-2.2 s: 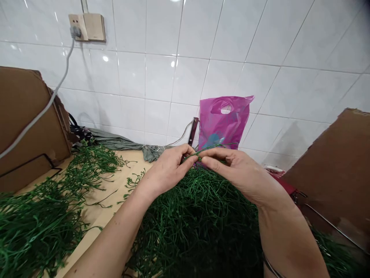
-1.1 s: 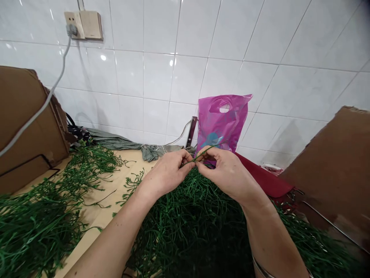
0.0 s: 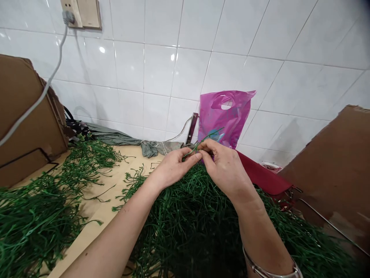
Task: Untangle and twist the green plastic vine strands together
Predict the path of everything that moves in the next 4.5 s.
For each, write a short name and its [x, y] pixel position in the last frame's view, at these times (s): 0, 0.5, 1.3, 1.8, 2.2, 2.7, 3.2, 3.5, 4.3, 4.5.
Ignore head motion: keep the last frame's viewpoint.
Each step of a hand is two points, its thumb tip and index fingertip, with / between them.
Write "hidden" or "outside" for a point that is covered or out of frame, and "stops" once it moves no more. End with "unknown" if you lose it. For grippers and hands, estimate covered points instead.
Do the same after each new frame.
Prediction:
green plastic vine sprig with thin strands: [197, 149] [217, 160] [200, 146] [201, 155] [197, 145] [185, 137] [190, 147] [197, 132] [140, 143] [133, 176]
left hand: [203, 156]/[198, 164] [217, 163]/[212, 173] [205, 148]/[193, 163] [211, 169]/[198, 170] [208, 153]/[197, 160] [195, 147]/[193, 151] [196, 145]/[191, 147] [202, 133]/[194, 145] [143, 118]/[139, 125] [129, 137]/[128, 142]
right hand: [204, 152]/[199, 155] [201, 151]/[198, 154] [200, 155]/[197, 155] [200, 164]/[203, 165] [200, 154]/[201, 157] [212, 140]/[202, 139] [189, 153]/[187, 164] [202, 153]/[208, 165] [196, 192]/[181, 177] [163, 215]/[160, 185]

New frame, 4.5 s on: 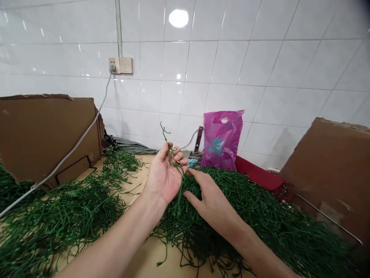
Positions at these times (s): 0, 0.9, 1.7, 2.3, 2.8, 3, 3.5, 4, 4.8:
green plastic vine sprig with thin strands: [173, 161] [168, 221] [169, 230] [170, 231] [168, 232] [168, 232] [170, 230] [169, 229] [168, 232]
left hand: [168, 142]/[172, 143] [169, 219]/[172, 215] [164, 228]/[168, 226] [168, 226]/[167, 232] [166, 224]/[165, 232] [168, 226]/[167, 234] [166, 228]/[165, 234] [165, 226]/[165, 229] [165, 226]/[165, 228]
right hand: [187, 188]/[183, 171] [181, 214]/[177, 210] [183, 225]/[178, 222] [187, 220]/[182, 225] [223, 190]/[217, 188] [208, 199]/[201, 190] [181, 228]/[179, 231] [184, 221]/[179, 231] [178, 228]/[176, 221]

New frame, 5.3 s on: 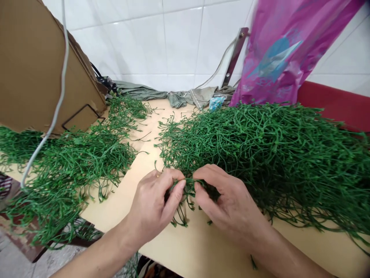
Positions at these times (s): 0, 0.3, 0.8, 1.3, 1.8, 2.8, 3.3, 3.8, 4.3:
left hand: [181, 182]/[184, 185] [179, 181]/[183, 185] [176, 173]/[178, 180] [178, 178]/[179, 185] [187, 186]/[186, 195] [186, 179]/[183, 183] [180, 173]/[178, 180] [179, 172]/[180, 175] [182, 174]/[182, 178]
right hand: [199, 182]/[195, 193] [236, 171]/[240, 191] [207, 174]/[208, 174] [195, 181]/[184, 185] [203, 181]/[200, 192] [191, 184]/[189, 172] [196, 180]/[191, 186] [196, 179]/[187, 185] [190, 186]/[186, 190]

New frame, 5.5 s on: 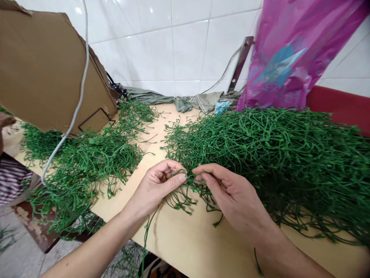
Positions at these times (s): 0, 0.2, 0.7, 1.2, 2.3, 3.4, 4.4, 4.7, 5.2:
green plastic vine sprig with thin strands: [186, 181] [188, 185] [200, 175] [205, 167] [197, 166] [179, 170] [193, 161] [201, 162] [208, 167]
left hand: [189, 174]/[183, 174] [195, 187]/[192, 176] [201, 170]/[201, 181] [209, 162]/[203, 176] [206, 160]/[207, 163] [182, 142]/[182, 144] [201, 157]/[198, 161] [204, 161]/[200, 166] [215, 166]/[203, 174]
right hand: [204, 173]/[192, 174] [208, 168]/[195, 166] [214, 166]/[200, 165] [214, 167]/[209, 165] [203, 174]/[203, 162] [224, 165]/[214, 147] [212, 167]/[208, 157] [216, 164]/[213, 164] [221, 166]/[217, 173]

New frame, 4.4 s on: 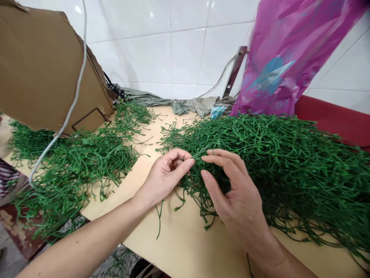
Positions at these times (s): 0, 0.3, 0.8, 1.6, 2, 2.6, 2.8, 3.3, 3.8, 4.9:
green plastic vine sprig with thin strands: [188, 164] [196, 165] [202, 171] [202, 169] [205, 167] [197, 176] [195, 180] [192, 183] [164, 150] [187, 159]
left hand: [196, 160]/[193, 164] [198, 164]/[195, 169] [209, 170]/[198, 177] [206, 166]/[195, 175] [206, 167]/[198, 175] [203, 169]/[192, 184] [203, 172]/[191, 187] [207, 177]/[190, 188] [168, 125]/[172, 142] [192, 148]/[192, 165]
right hand: [207, 170]/[202, 160] [210, 168]/[208, 168] [215, 169]/[210, 176] [210, 163]/[207, 166] [214, 159]/[213, 164] [206, 172]/[201, 181] [205, 175]/[203, 189] [208, 174]/[211, 188] [203, 191]/[198, 195] [214, 158]/[207, 151]

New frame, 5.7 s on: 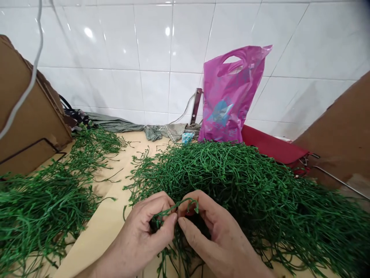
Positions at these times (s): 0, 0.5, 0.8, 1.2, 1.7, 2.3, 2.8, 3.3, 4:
green plastic vine sprig with thin strands: [175, 210] [174, 223] [175, 223] [168, 225] [174, 208] [179, 210] [166, 234] [149, 198] [175, 207]
left hand: [174, 210]/[164, 230] [171, 223]/[160, 235] [174, 223]/[163, 237] [171, 219]/[154, 241] [174, 206]/[173, 223] [177, 210]/[172, 227] [177, 229]/[166, 260] [154, 180]/[158, 188] [175, 207]/[176, 209]
right hand: [182, 220]/[181, 223] [184, 233]/[178, 238] [182, 232]/[177, 241] [187, 240]/[200, 268] [184, 210]/[179, 206] [185, 210]/[186, 230] [178, 234]/[200, 265] [184, 213]/[177, 213] [182, 210]/[176, 212]

